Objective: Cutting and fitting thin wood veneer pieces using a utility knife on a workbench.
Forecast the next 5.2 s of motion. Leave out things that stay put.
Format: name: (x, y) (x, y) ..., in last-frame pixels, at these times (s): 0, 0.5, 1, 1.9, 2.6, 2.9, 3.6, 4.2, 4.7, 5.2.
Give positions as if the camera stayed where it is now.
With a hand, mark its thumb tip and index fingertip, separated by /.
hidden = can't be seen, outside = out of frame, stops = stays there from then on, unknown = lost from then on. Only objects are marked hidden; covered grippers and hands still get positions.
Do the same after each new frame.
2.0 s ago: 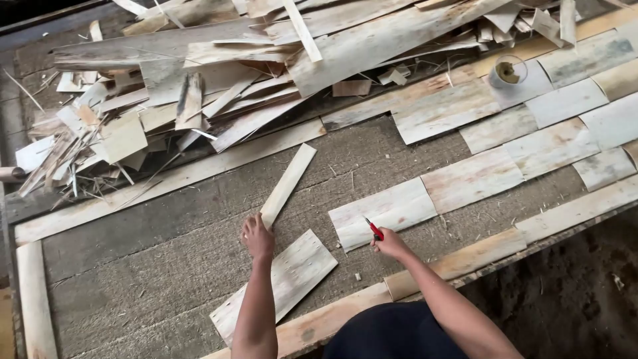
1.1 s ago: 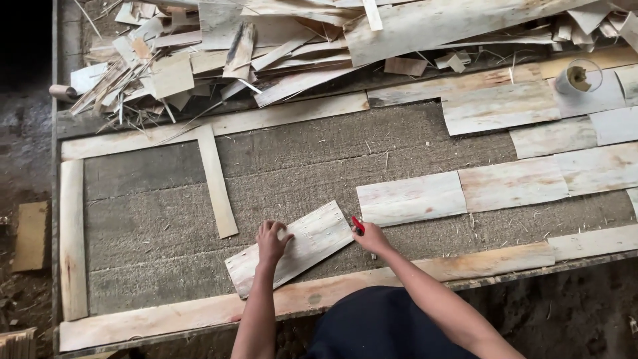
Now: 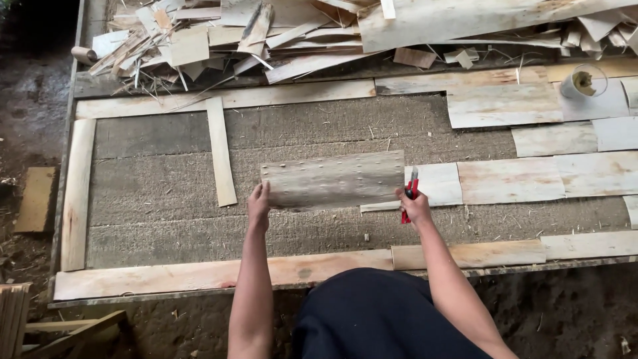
wide veneer sheet with a curled edge: (333, 179) (337, 183) (288, 165) (287, 202) stops
red utility knife: (411, 193) (415, 199) (384, 204) (361, 205) (311, 179) (309, 178) (314, 191) (323, 214) (327, 219) (331, 223)
left hand: (268, 180)/(268, 178) (286, 207)/(264, 185) (257, 167)/(252, 166) (306, 177)/(294, 159) (307, 202)/(293, 176) unknown
right hand: (394, 190)/(398, 192) (402, 190)/(407, 190) (365, 202)/(371, 202) (346, 204)/(347, 203) (305, 182)/(312, 184) (302, 183)/(310, 185) (307, 197)/(313, 199) (312, 219)/(320, 219) (315, 224)/(323, 227) (322, 227)/(327, 233)

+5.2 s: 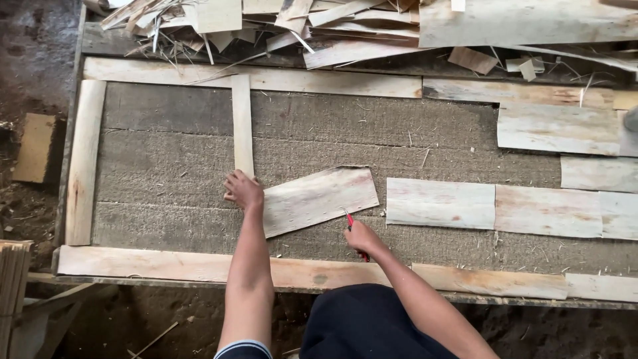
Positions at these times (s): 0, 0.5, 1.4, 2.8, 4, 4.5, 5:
narrow veneer strip: (242, 133) (207, 120) (326, 185) stops
red utility knife: (355, 230) (354, 230) (358, 230) (355, 230) (357, 227) (355, 198) (340, 182)
left hand: (254, 180)/(240, 175) (230, 173)/(204, 163) (338, 225)/(326, 225) (341, 221)/(331, 183) stops
right hand: (346, 234)/(349, 240) (346, 234)/(350, 239) (350, 232)/(354, 236) (347, 231)/(351, 236) (346, 226)/(351, 236) (344, 204)/(350, 205) (329, 189)/(338, 190)

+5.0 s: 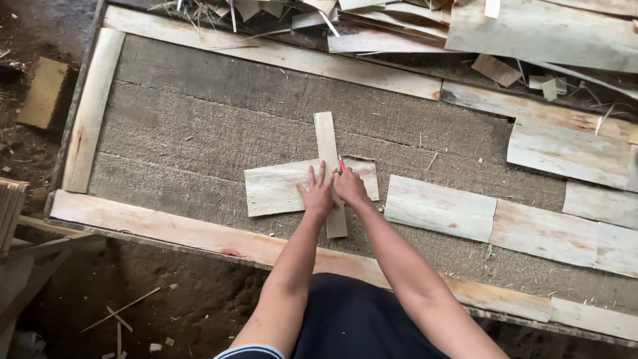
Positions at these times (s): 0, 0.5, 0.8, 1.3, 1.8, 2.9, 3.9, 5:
red utility knife: (345, 173) (343, 173) (342, 181) (350, 219) (357, 216) (344, 174) (345, 187) (358, 233)
left hand: (339, 209)/(336, 170) (336, 207)/(335, 168) (335, 189)/(334, 167) (338, 212)/(334, 170) (339, 205)/(336, 171) (338, 205)/(335, 170) (336, 193)/(336, 171) (346, 194)/(335, 171)
right hand: (333, 177)/(341, 181) (330, 179)/(338, 183) (333, 184)/(342, 186) (341, 222)/(346, 222) (351, 215)/(351, 228) (333, 176)/(338, 185) (333, 193)/(339, 197) (345, 232)/(349, 236)

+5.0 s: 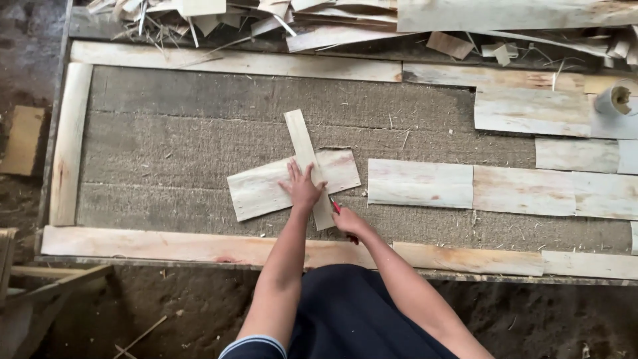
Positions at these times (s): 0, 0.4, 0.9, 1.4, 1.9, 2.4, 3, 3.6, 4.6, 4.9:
narrow veneer strip: (309, 169) (303, 168) (255, 143) stops
wide veneer sheet with a curled edge: (294, 183) (294, 183) (298, 182) (299, 183) (306, 188) (322, 189) (324, 192) (289, 187) (297, 180) (294, 179)
red utility knife: (343, 218) (345, 214) (335, 233) (335, 233) (335, 233) (335, 233) (335, 233) (335, 233) (337, 169) (323, 157)
left hand: (326, 184)/(313, 164) (313, 179)/(306, 158) (310, 174)/(298, 150) (316, 185)/(306, 159) (317, 165)/(305, 160) (343, 156)/(327, 162) (346, 159)/(329, 163) (307, 157)/(298, 158) (314, 173)/(311, 158) (314, 178)/(312, 158)
right hand: (329, 218)/(335, 223) (340, 219)/(340, 217) (334, 204)/(336, 198) (345, 176)/(358, 168) (360, 160)/(359, 170) (390, 155)/(386, 177) (394, 160)/(390, 181) (335, 228)/(340, 219) (330, 180)/(337, 179) (318, 164)/(326, 164)

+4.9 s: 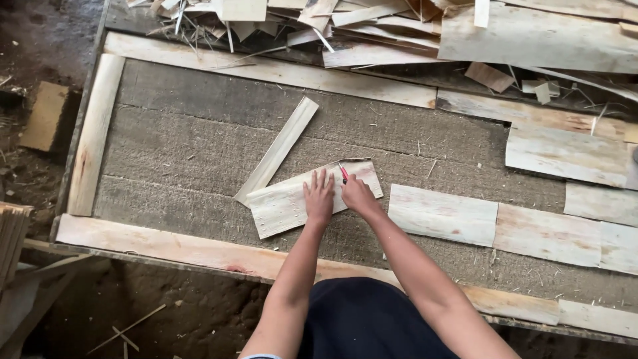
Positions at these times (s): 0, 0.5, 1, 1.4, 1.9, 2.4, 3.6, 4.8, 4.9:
red utility knife: (347, 178) (343, 178) (343, 177) (341, 177) (340, 178) (342, 179) (346, 191) (357, 221) (358, 224)
right hand: (341, 185)/(349, 185) (336, 183)/(344, 185) (336, 182)/(345, 183) (329, 188)/(339, 187) (330, 189)/(338, 188) (335, 186)/(344, 184) (337, 199)/(345, 199) (346, 233)/(355, 231) (349, 232)/(357, 230)

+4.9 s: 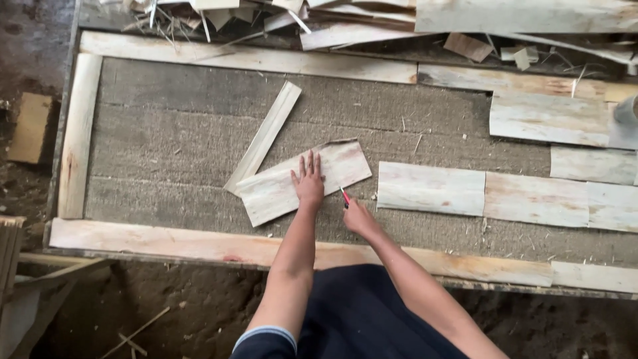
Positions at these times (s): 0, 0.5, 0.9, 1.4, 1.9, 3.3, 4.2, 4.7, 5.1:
wide veneer sheet with a curled edge: (304, 182) (307, 182) (306, 184) (311, 185) (310, 181) (409, 216) (422, 212) (456, 215) (440, 216)
red utility knife: (349, 201) (356, 203) (363, 213) (365, 231) (377, 243) (571, 324) stops
left hand: (323, 176)/(317, 154) (327, 180)/(321, 155) (327, 182)/(320, 156) (325, 179)/(313, 151) (326, 168)/(317, 151) (423, 182)/(402, 187) (432, 180)/(411, 183) (466, 175)/(445, 181) (445, 172)/(427, 177)
right hand: (341, 211)/(350, 209) (343, 214)/(349, 218) (352, 206)/(350, 218) (352, 239)/(352, 229) (353, 228)/(357, 216) (476, 179)/(468, 195) (488, 175)/(481, 196) (508, 173)/(488, 196) (488, 188)/(471, 189)

